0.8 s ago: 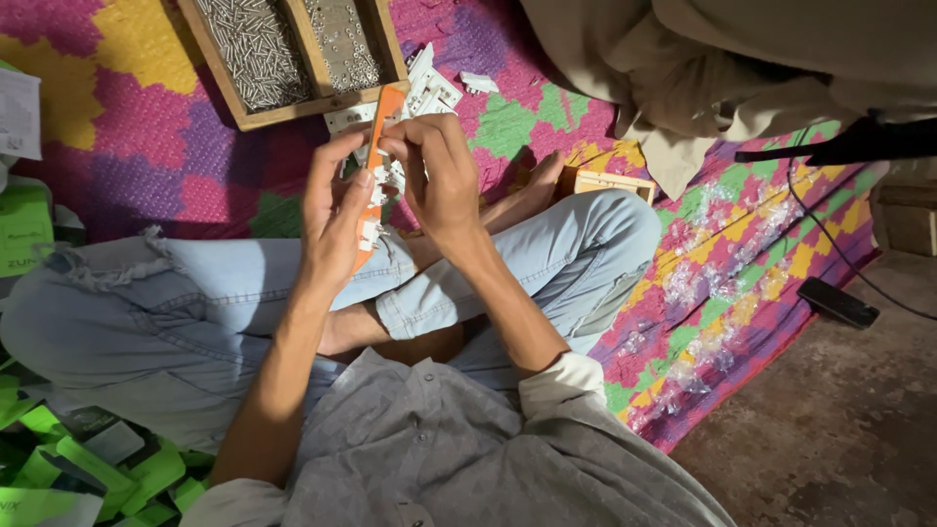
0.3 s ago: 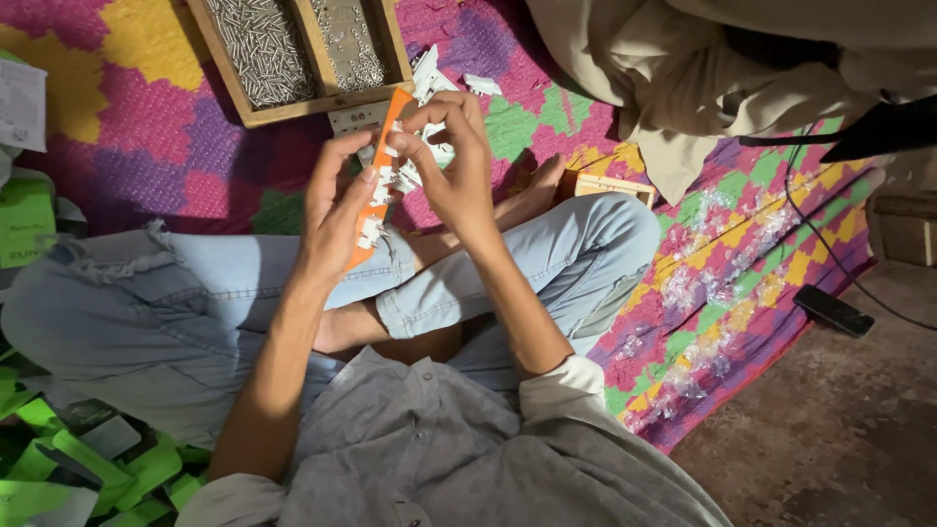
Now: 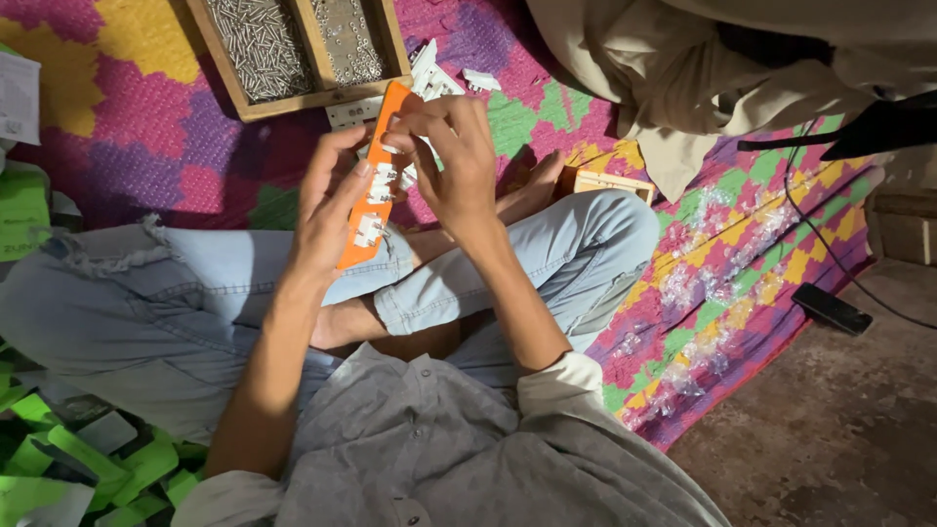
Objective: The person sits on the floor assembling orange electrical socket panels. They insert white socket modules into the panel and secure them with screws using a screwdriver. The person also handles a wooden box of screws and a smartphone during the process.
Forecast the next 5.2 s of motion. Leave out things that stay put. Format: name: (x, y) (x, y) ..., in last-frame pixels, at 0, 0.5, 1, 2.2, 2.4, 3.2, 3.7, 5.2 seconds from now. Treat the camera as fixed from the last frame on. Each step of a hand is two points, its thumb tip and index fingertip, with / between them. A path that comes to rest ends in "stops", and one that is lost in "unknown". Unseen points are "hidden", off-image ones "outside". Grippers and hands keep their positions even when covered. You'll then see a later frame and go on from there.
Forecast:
orange socket panel with white modules: (375, 174) (377, 172) (375, 161) (392, 161) (376, 140) (315, 108) (330, 108) (359, 121)
left hand: (368, 165)/(372, 134) (371, 167)/(369, 131) (370, 171)/(362, 130) (274, 178)/(385, 148) (347, 227)/(399, 158) (293, 188)/(382, 151) (298, 165)/(366, 130) (318, 169)/(393, 145)
right hand: (394, 135)/(403, 123) (394, 135)/(401, 124) (388, 140)/(397, 125) (471, 153)/(464, 157) (457, 165)/(449, 170) (445, 187)/(444, 188) (419, 179)/(417, 168) (413, 186)/(412, 174)

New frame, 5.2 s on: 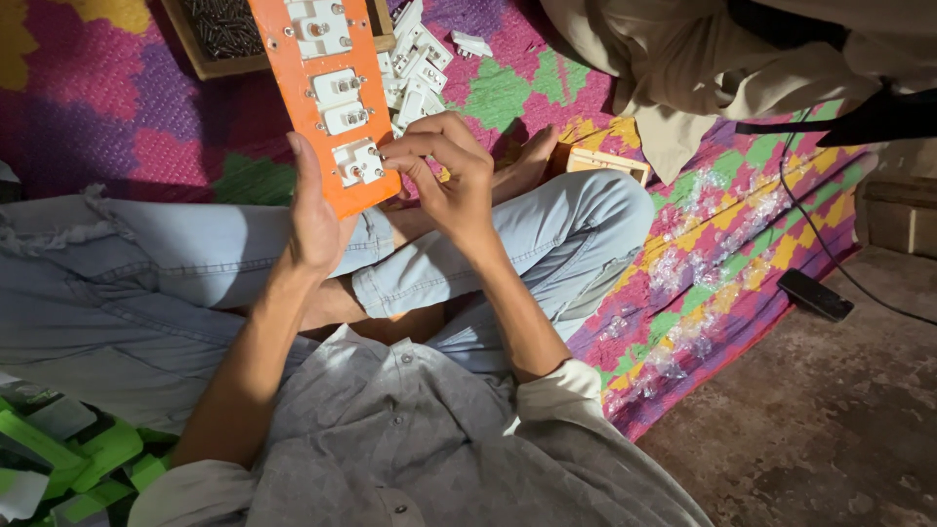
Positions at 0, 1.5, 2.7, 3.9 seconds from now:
left hand: (283, 138)/(370, 113) (278, 140)/(365, 107) (281, 143)/(365, 107) (293, 155)/(362, 121)
right hand: (391, 159)/(390, 146) (388, 168)/(389, 149) (388, 171)/(394, 154) (409, 167)/(414, 158)

